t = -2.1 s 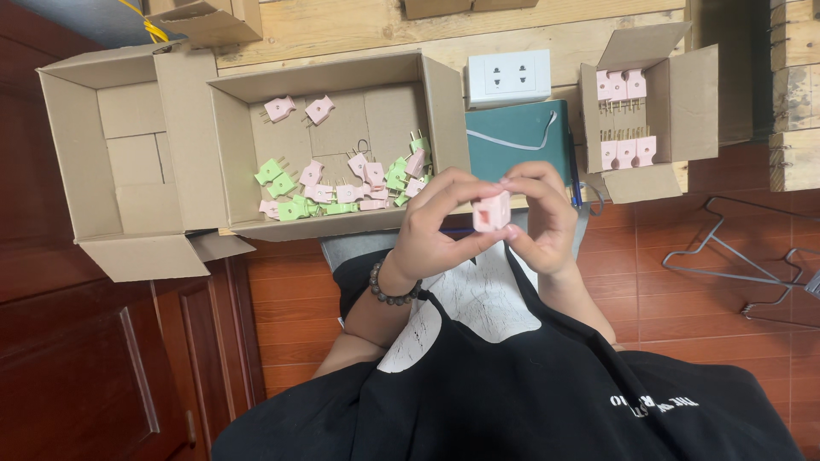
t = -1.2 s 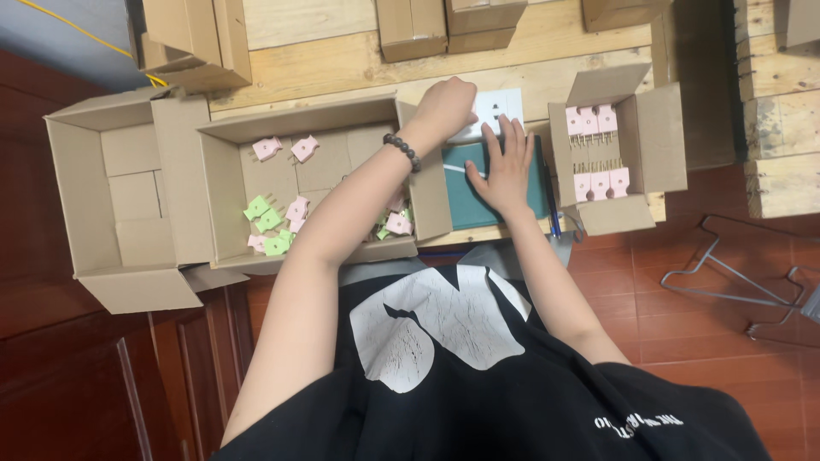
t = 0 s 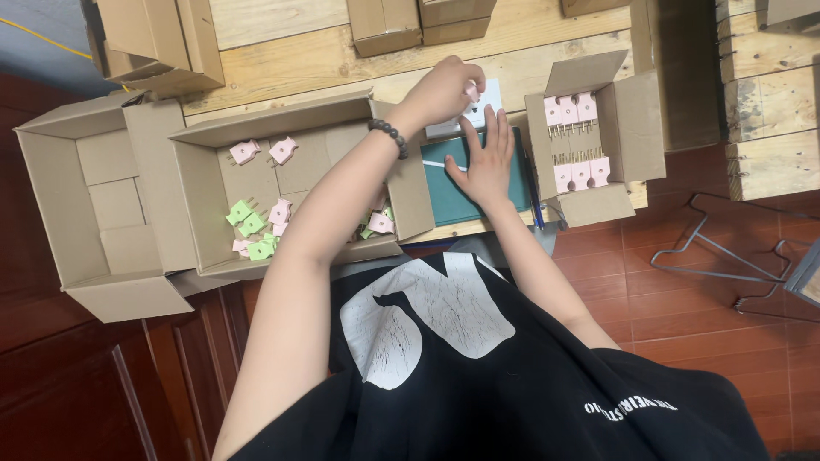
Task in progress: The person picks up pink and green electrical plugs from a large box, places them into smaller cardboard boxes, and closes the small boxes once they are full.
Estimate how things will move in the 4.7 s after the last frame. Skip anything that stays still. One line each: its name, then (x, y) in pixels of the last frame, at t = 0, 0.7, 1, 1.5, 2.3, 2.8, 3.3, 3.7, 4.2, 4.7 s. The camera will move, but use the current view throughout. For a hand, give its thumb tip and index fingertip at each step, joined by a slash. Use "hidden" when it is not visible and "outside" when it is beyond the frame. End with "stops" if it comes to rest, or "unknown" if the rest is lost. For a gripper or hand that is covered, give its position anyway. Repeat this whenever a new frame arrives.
pink electrical plug: (471, 93) (465, 106) (462, 112) (456, 123) (556, 144) (566, 117) (556, 119) stops
pink electrical plug: (283, 150) (283, 150) (283, 150) (283, 150) (283, 150) (283, 150) (283, 150) (283, 150) (295, 173) (389, 222)
left hand: (461, 94)/(481, 94) (471, 106)/(482, 109) (477, 117)/(475, 91) (463, 134)/(465, 109) (429, 236)/(434, 210) (395, 240)/(398, 221) (343, 222)/(346, 203) (264, 168)/(258, 150) (293, 191)/(284, 172) (393, 246)/(383, 216)
right hand: (449, 153)/(461, 118) (448, 163)/(465, 135) (446, 159)/(465, 129) (447, 167)/(459, 134) (549, 151)/(566, 138) (563, 132)/(569, 121) (515, 173)/(514, 184) (428, 220)/(425, 221) (429, 221)/(426, 220) (464, 197)/(461, 187)

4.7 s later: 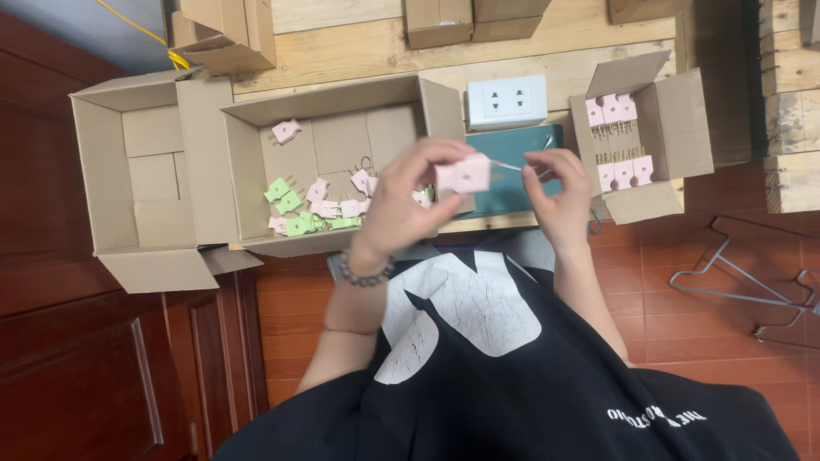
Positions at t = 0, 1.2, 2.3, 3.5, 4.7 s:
pink electrical plug: (464, 174) (490, 220) (493, 220) (497, 226) (490, 213)
left hand: (469, 195)/(467, 160) (489, 238)/(488, 200) (494, 245)/(488, 201) (505, 245)/(501, 205) (493, 232)/(483, 194)
right hand: (526, 166)/(525, 156) (505, 236)/(515, 197) (502, 238)/(514, 200) (516, 241)/(518, 206) (618, 363)/(615, 343)

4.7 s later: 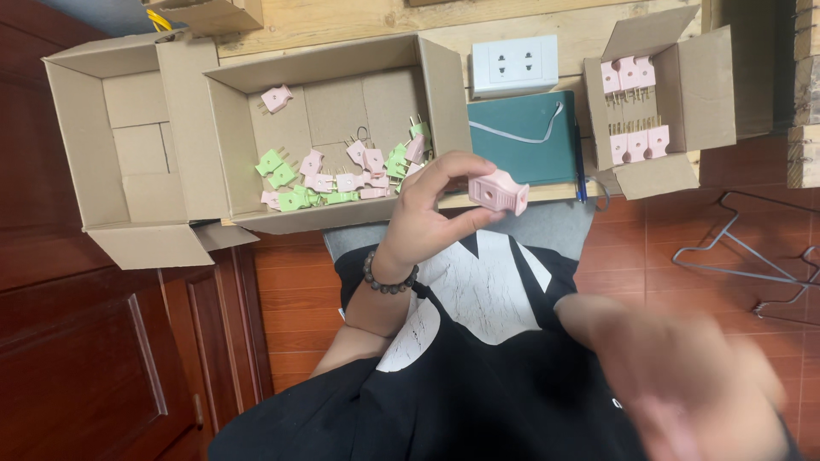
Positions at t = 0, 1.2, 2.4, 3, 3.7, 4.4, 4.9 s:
pink electrical plug: (497, 193) (508, 203) (518, 209) (514, 194) (521, 205) (495, 201) (482, 127)
left hand: (499, 214)/(489, 172) (496, 224)/(485, 177) (505, 231)/(500, 198) (497, 201)/(494, 205) (520, 215)/(518, 181) (500, 214)/(494, 175) (484, 149)/(479, 108)
right hand: (626, 350)/(625, 331) (520, 308)/(624, 193) (524, 225)/(538, 194) (520, 209)/(533, 202) (526, 196)/(505, 160) (521, 210)/(513, 160) (507, 145)/(501, 107)

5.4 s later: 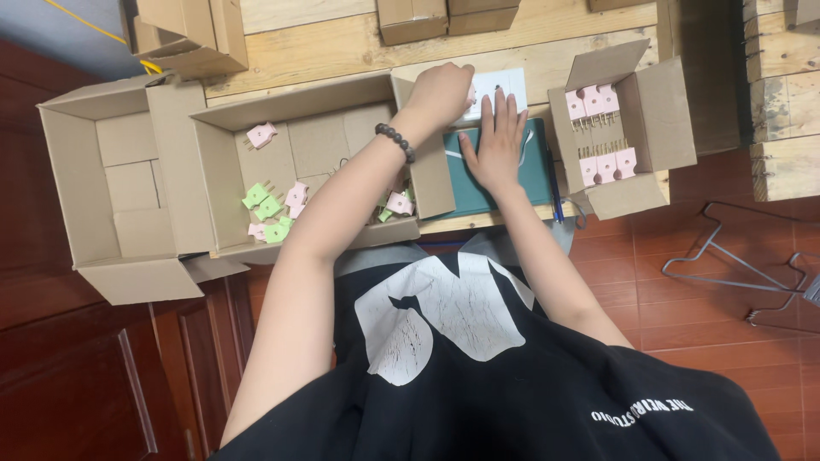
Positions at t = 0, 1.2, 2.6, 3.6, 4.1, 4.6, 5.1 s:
pink electrical plug: (470, 95) (497, 81) hidden (499, 192) (618, 106) (608, 107) (617, 108)
left hand: (460, 93)/(461, 88) (478, 81)/(504, 80) (503, 101)/(499, 85) (490, 216)/(484, 184) (435, 197)/(439, 186) (436, 205)/(440, 197) (523, 150)/(525, 136)
right hand: (462, 131)/(483, 95) (466, 135)/(479, 102) (465, 138)/(482, 114) (490, 211)/(512, 179) (616, 118)/(627, 136) (613, 123)/(611, 128) (657, 234)/(700, 238)

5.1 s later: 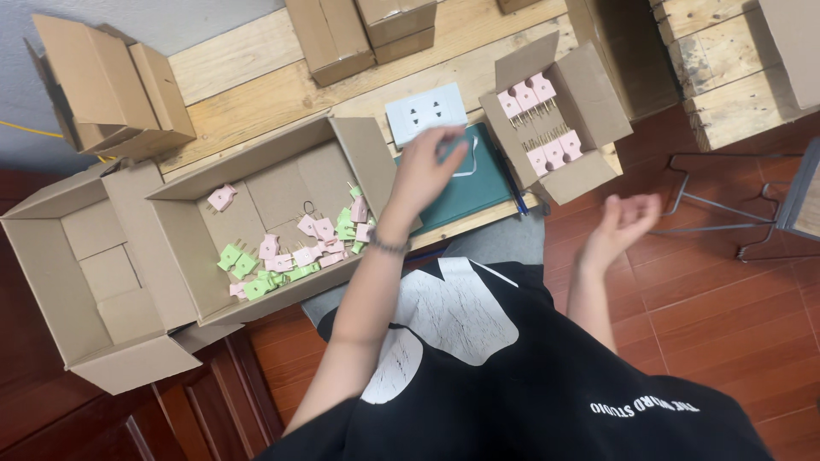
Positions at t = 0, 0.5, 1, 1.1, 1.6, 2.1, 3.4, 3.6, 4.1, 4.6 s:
pink electrical plug: (525, 96) (525, 96) (484, 110) (463, 135) (434, 187) hidden hidden hidden hidden hidden
pink electrical plug: (543, 87) (543, 87) (494, 90) (467, 115) (432, 169) hidden hidden hidden hidden hidden
small cardboard box of pink plugs: (547, 120) (551, 119) (524, 120) (504, 136) (468, 180) (469, 183) (468, 181) (468, 182) (471, 191) (468, 210)
left hand: (464, 145)/(463, 132) (513, 82)/(518, 72) (475, 142)/(463, 108) (461, 181)/(442, 142) (434, 242)/(411, 206) (461, 263)/(456, 205) (445, 201)/(449, 179) (451, 224)/(449, 183) (449, 218)/(455, 196) (442, 256)/(451, 223)
right hand: (613, 193)/(652, 189) (573, 182)/(577, 169) (603, 145)/(599, 163) (591, 147)/(579, 149) (545, 178)/(532, 177) (508, 241)/(499, 193) (493, 194)/(496, 177) (490, 216)/(494, 179) (500, 206)/(510, 176) (516, 219)/(507, 202)

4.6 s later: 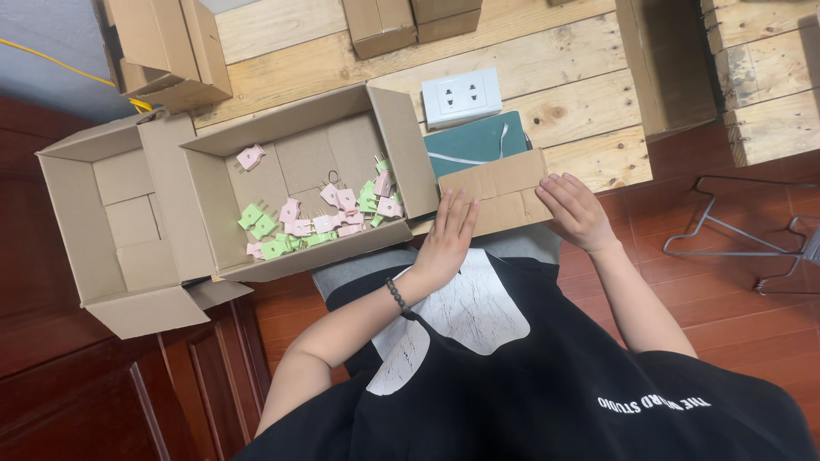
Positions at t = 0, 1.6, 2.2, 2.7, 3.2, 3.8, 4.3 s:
small cardboard box of pink plugs: (495, 195) outside (385, 18) stops
small empty cardboard box: (151, 46) (151, 46) (151, 46) (156, 61) (347, 92) (636, 139) (611, 112)
left hand: (461, 238)/(476, 205) (382, 3)/(378, 33) outside/(345, 22) (154, 54)/(154, 49) unknown
right hand: (542, 209)/(535, 189) (605, 272)/(620, 293) unknown

